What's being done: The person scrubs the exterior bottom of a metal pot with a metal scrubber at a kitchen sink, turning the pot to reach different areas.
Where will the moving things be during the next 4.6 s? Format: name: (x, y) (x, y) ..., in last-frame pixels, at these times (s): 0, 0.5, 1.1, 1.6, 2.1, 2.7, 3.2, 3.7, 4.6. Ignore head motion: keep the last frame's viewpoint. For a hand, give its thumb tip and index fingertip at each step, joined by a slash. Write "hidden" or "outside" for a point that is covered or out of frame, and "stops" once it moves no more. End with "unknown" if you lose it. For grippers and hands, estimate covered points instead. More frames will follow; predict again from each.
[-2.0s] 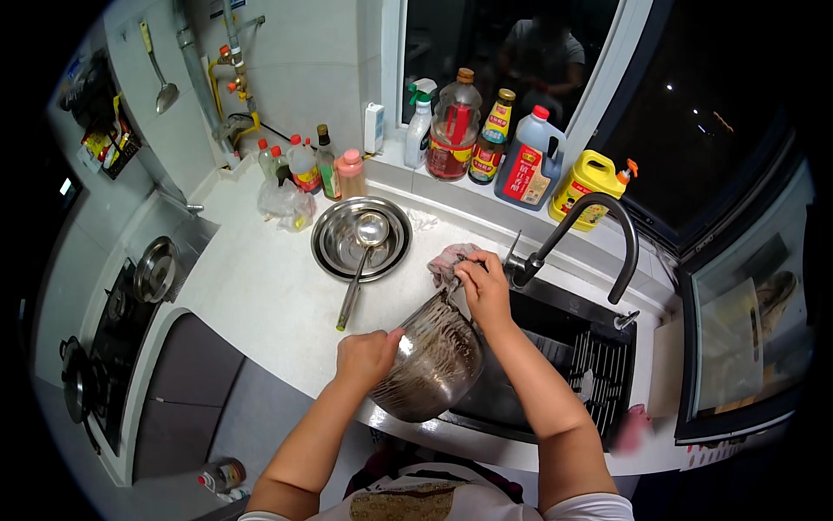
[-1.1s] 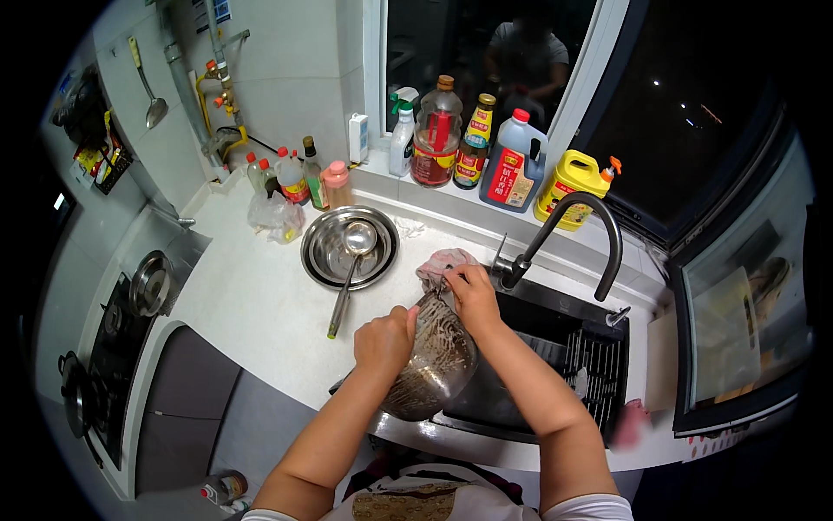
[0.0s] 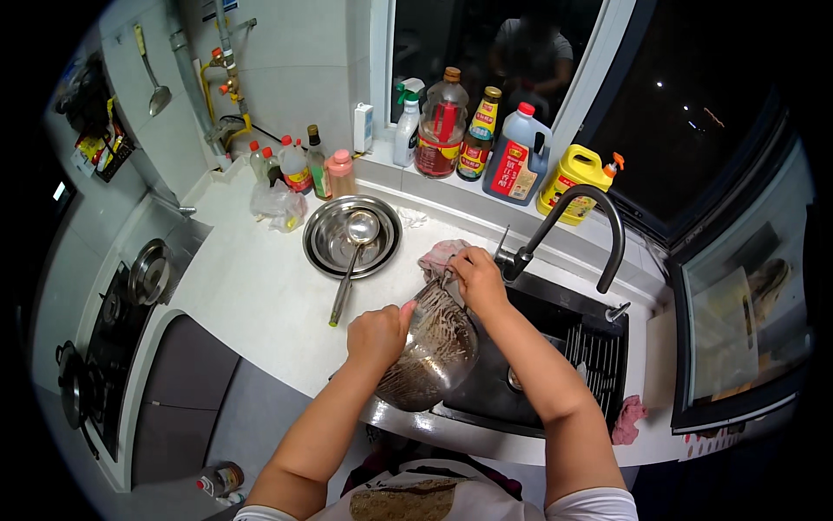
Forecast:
metal scrubber: (450, 268) hidden hidden hidden hidden hidden hidden hidden (446, 290)
left hand: (412, 306)/(391, 327) (407, 308)/(388, 330) (406, 310)/(387, 331) (407, 310)/(387, 331) (407, 311)/(389, 332) (407, 310)/(388, 333) (407, 312)/(388, 334) (408, 311)/(389, 332) (395, 323)/(379, 342)

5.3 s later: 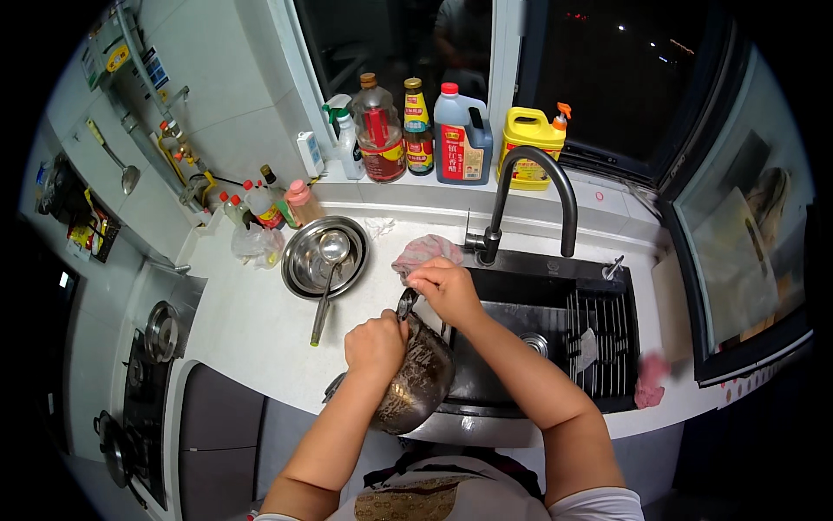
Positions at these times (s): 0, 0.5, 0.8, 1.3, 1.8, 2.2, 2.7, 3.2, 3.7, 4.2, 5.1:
metal scrubber: hidden hidden hidden hidden hidden hidden hidden hidden (438, 298) (417, 312) (421, 310)
right hand: (412, 283)/(411, 280) (418, 288)/(413, 284) (418, 284)/(413, 281) (416, 286)/(409, 281) (418, 293)/(416, 288) (418, 289)/(415, 287) (423, 283)/(419, 282) (413, 302)/(406, 300) (436, 294)/(432, 284) (425, 307)/(424, 293) (421, 301)/(424, 293)

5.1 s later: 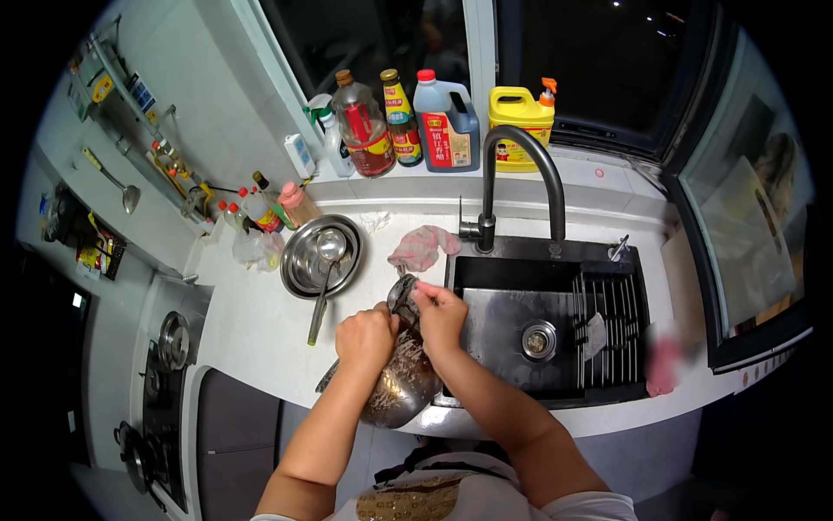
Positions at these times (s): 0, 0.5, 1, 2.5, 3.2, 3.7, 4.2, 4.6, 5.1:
stainless steel pot: (397, 373) (397, 373) (404, 373) (388, 358) (387, 363) (384, 365) (382, 361) stops
metal scrubber: (413, 303) (402, 311) (395, 300) hidden hidden hidden hidden (384, 302) (388, 304)
left hand: (395, 318)/(380, 321) (393, 319)/(378, 322) (396, 320)/(383, 323) (356, 325)/(349, 341) (354, 326)/(350, 343) (351, 331)/(350, 349) stops
right hand: (411, 294)/(414, 286) (406, 304)/(408, 295) (403, 300)/(393, 291) (391, 344)/(380, 339) (371, 316)/(365, 310) (376, 304)/(368, 300) (372, 305)/(362, 297) (379, 306)/(379, 281) (389, 318)/(383, 298)

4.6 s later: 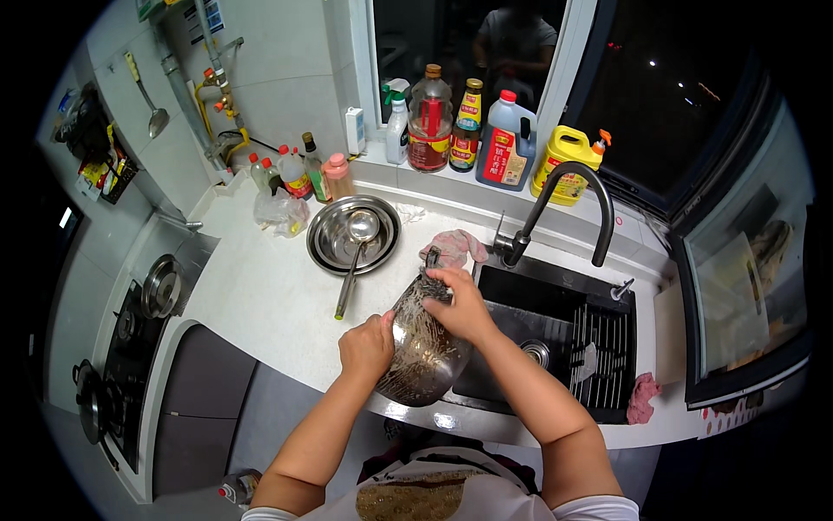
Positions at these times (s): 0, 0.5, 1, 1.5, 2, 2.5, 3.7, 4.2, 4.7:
metal scrubber: (436, 289) (438, 292) (425, 288) (420, 294) (440, 313) hidden (479, 333) (467, 363) (450, 386)
left hand: (390, 313)/(381, 332) (392, 315)/(383, 334) (392, 315)/(383, 334) (392, 315)/(382, 335) (390, 314)/(380, 333) (388, 317)/(379, 335) (382, 308)/(371, 326) (383, 306)/(373, 321) (379, 298)/(366, 310)
right hand: (430, 292)/(435, 268) (436, 305)/(434, 286) (426, 302)/(422, 286) (430, 305)/(418, 284) (442, 330)/(429, 311) (434, 357)/(421, 341) (480, 338)/(478, 319) (464, 373)/(467, 360) (450, 385)/(456, 374)

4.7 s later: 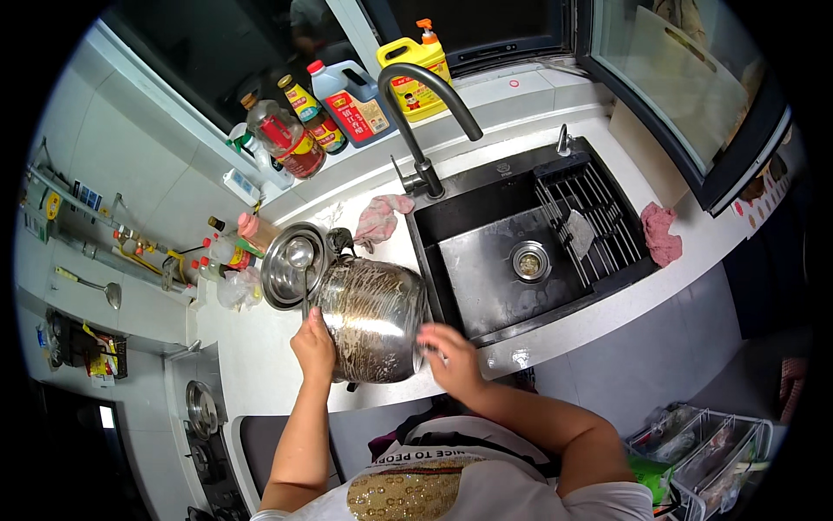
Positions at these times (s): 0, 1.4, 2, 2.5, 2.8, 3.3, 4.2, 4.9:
metal scrubber: (424, 345) (402, 286) hidden hidden hidden hidden hidden hidden
left hand: (314, 308)/(320, 323) (320, 312)/(327, 326) (329, 287)/(332, 305) stops
right hand: (426, 344)/(421, 331) (415, 283)/(399, 278) (389, 319)/(367, 308) (405, 307)/(378, 297) (387, 319)/(361, 311) (374, 299)/(350, 296) (360, 279)/(354, 273) (359, 274)/(354, 275)

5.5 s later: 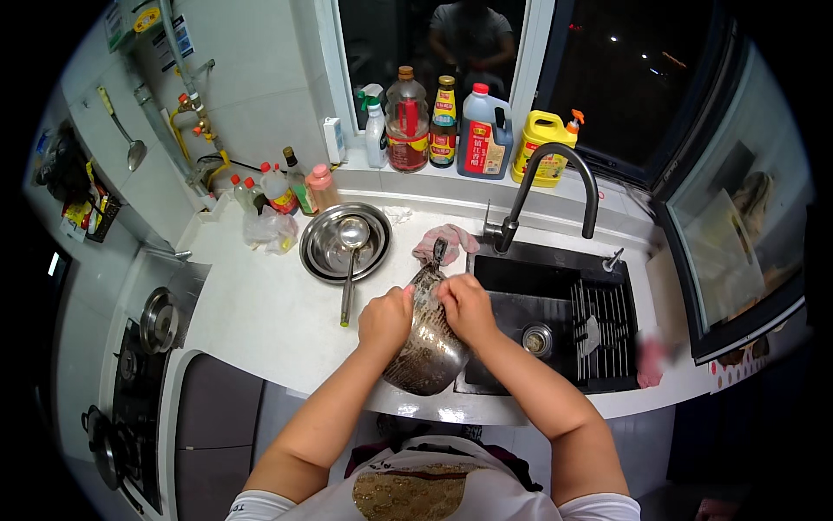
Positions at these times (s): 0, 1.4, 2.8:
left hand: (411, 287)/(399, 306) (408, 289)/(400, 306) (402, 302)/(395, 316)
right hand: (445, 293)/(445, 293) (432, 278)/(435, 275) (437, 296)/(433, 277)

